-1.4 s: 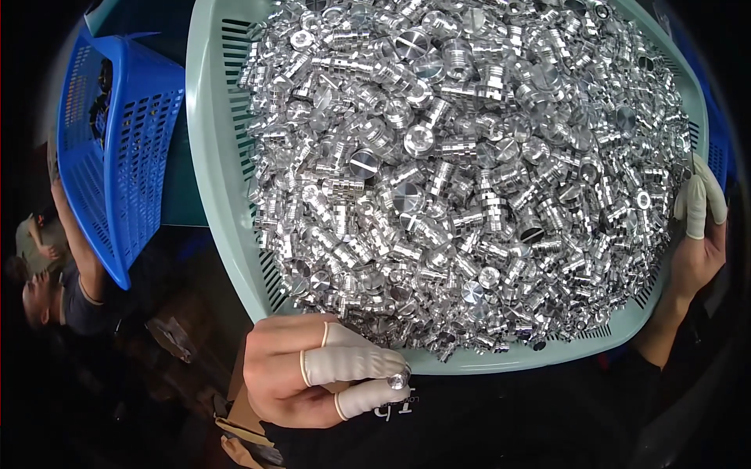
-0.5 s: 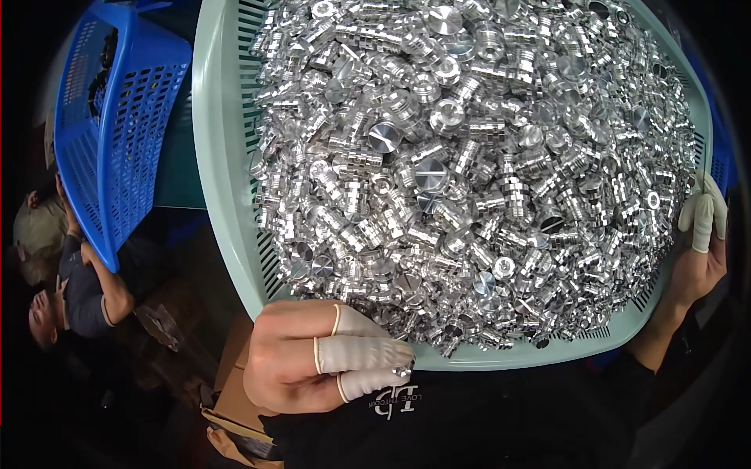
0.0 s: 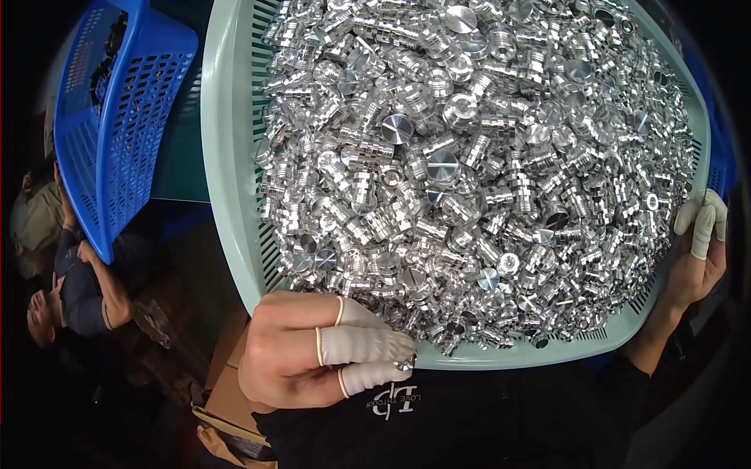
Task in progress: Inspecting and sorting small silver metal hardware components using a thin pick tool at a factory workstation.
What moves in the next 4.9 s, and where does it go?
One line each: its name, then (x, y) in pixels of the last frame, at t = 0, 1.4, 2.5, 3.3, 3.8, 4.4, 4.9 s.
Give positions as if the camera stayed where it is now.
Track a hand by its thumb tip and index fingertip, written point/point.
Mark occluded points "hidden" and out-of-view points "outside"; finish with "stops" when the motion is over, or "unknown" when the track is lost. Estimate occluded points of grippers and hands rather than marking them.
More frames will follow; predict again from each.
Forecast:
small silver metal component: (405, 363) hidden (418, 385) (327, 358) (256, 370) (175, 324) (172, 316)
thin metal pick tool: hidden hidden (659, 364) (537, 445) outside outside (118, 394)
left hand: (405, 372)/(397, 349) (429, 195)/(459, 125) (400, 444)/(391, 284) (348, 345)/(279, 391) (295, 344)/(215, 390) (193, 305)/(147, 333) (191, 303)/(153, 314)
right hand: (707, 214)/(699, 190) (711, 220)/(713, 218) (672, 372)/(681, 362) (564, 431)/(578, 463) (493, 457)/outside (236, 463)/outside (129, 396)/(114, 399)

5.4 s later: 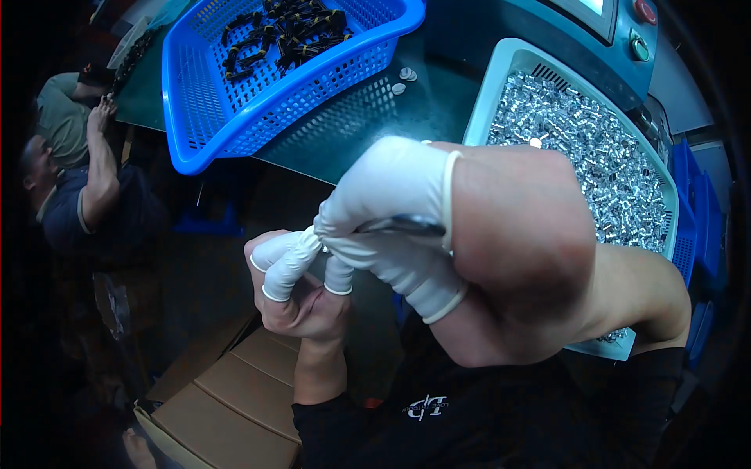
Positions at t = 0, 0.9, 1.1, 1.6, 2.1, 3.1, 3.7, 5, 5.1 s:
small silver metal component: hidden hidden hidden (333, 217) (336, 199) (349, 243) (348, 258) (334, 245) (335, 244)
thin metal pick tool: (366, 229) (383, 240) (390, 237) (400, 297) (517, 256) (458, 341) (427, 340) (448, 317) (449, 317)
left hand: (354, 243)/(318, 233) (360, 257)/(340, 247) (363, 254)/(341, 243) (352, 213)/(317, 196) (355, 195)/(331, 179) (381, 233)/(340, 216) (353, 246)/(334, 235) (362, 235)/(323, 218) (363, 235)/(324, 218)
right hand: (368, 251)/(341, 228) (393, 267)/(367, 238) (399, 259)/(374, 233) (412, 324)/(391, 286) (504, 327)/(501, 303) (460, 377)/(454, 341) (426, 392)/(420, 332) (439, 354)/(402, 316) (444, 355)/(411, 317)

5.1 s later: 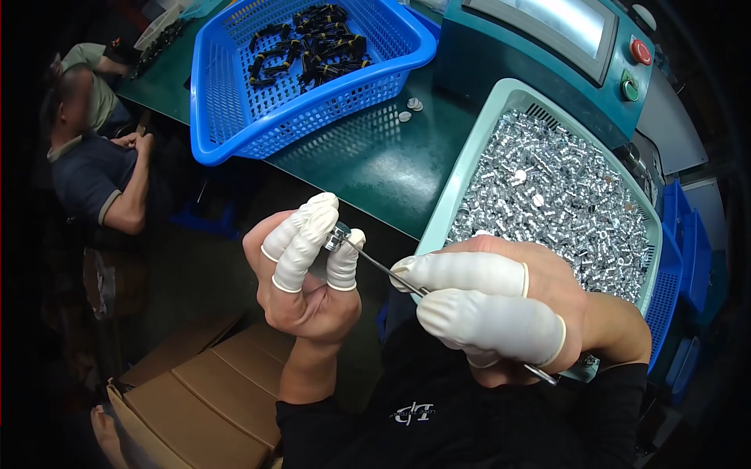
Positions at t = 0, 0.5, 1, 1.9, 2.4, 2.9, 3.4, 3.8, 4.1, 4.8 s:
small silver metal component: (337, 237) (351, 237) (333, 203) (365, 208) (379, 213) (392, 224) (351, 197) (419, 183) (454, 164) (454, 139)
thin metal pick tool: (427, 295) (425, 295) (446, 320) (485, 275) (488, 276) (475, 284) (661, 232) (669, 281) (662, 297) (662, 288)
left hand: (360, 234)/(331, 213) (365, 233)/(348, 215) (347, 208)/(332, 189) (388, 211)/(365, 186) (399, 216)/(378, 185) (412, 223)/(392, 196) (371, 204)/(345, 173) (424, 202)/(420, 152) (437, 177)/(455, 138) (440, 149)/(458, 117)
right hand: (421, 334)/(396, 286) (441, 320)/(418, 290) (457, 322)/(444, 294) (479, 318)/(498, 272) (482, 324)/(502, 277) (479, 325)/(483, 282) (654, 257)/(658, 232) (669, 286)/(667, 271) (667, 301)/(663, 289) (668, 293)/(665, 280)

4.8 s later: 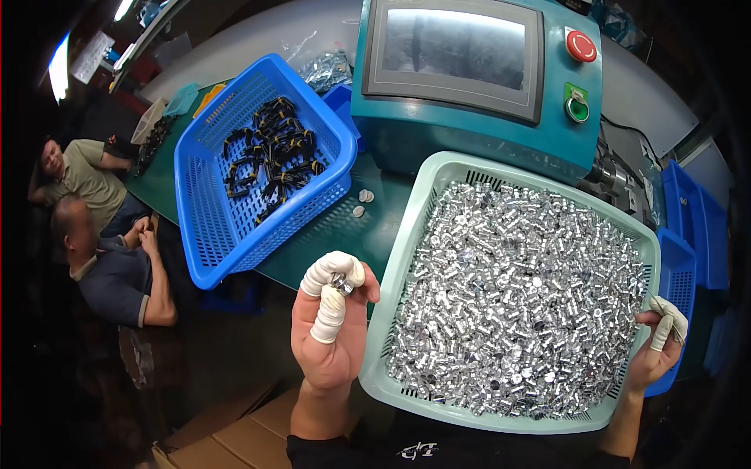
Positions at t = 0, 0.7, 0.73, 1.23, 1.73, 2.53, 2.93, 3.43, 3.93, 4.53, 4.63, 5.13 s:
small silver metal component: (340, 284) (375, 275) (383, 277) (364, 285) (344, 293) (338, 299) (343, 279) (369, 262) (336, 283) (300, 331) (297, 329) (347, 296)
thin metal pick tool: (659, 315) (659, 299) (659, 299) (658, 308) (656, 320) (656, 320) (655, 310) (654, 304) (659, 304) (664, 306) (659, 306) (658, 302)
left hand: (328, 298)/(344, 260) (368, 290)/(364, 267) (380, 291)/(374, 268) (374, 287)/(369, 265) (307, 301)/(331, 282) (322, 307)/(351, 272) (320, 284)/(360, 262) (373, 279)/(365, 251) (353, 289)/(325, 265) (327, 351)/(281, 315) (324, 349)/(277, 314) (373, 309)/(327, 289)
right hand: (667, 319)/(663, 305) (666, 302)/(661, 288) (669, 305)/(664, 291) (671, 309)/(660, 293) (665, 330)/(651, 312) (670, 327)/(655, 311) (668, 319)/(655, 303) (673, 306)/(651, 295) (672, 307)/(659, 293) (674, 312)/(663, 294) (673, 310)/(662, 293) (670, 302)/(651, 289)

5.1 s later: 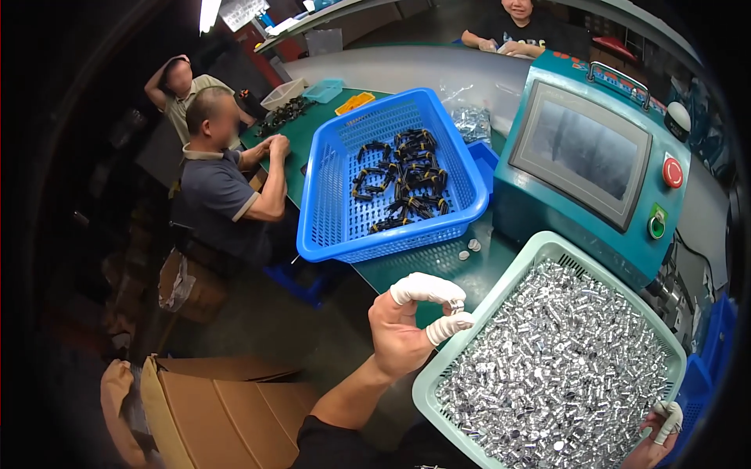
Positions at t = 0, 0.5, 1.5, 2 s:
small silver metal component: (455, 308) (411, 305) (435, 302) (418, 305)
left hand: (468, 327)/(445, 297) (437, 321)/(410, 290) (459, 314)/(437, 290) (454, 307)/(424, 288)

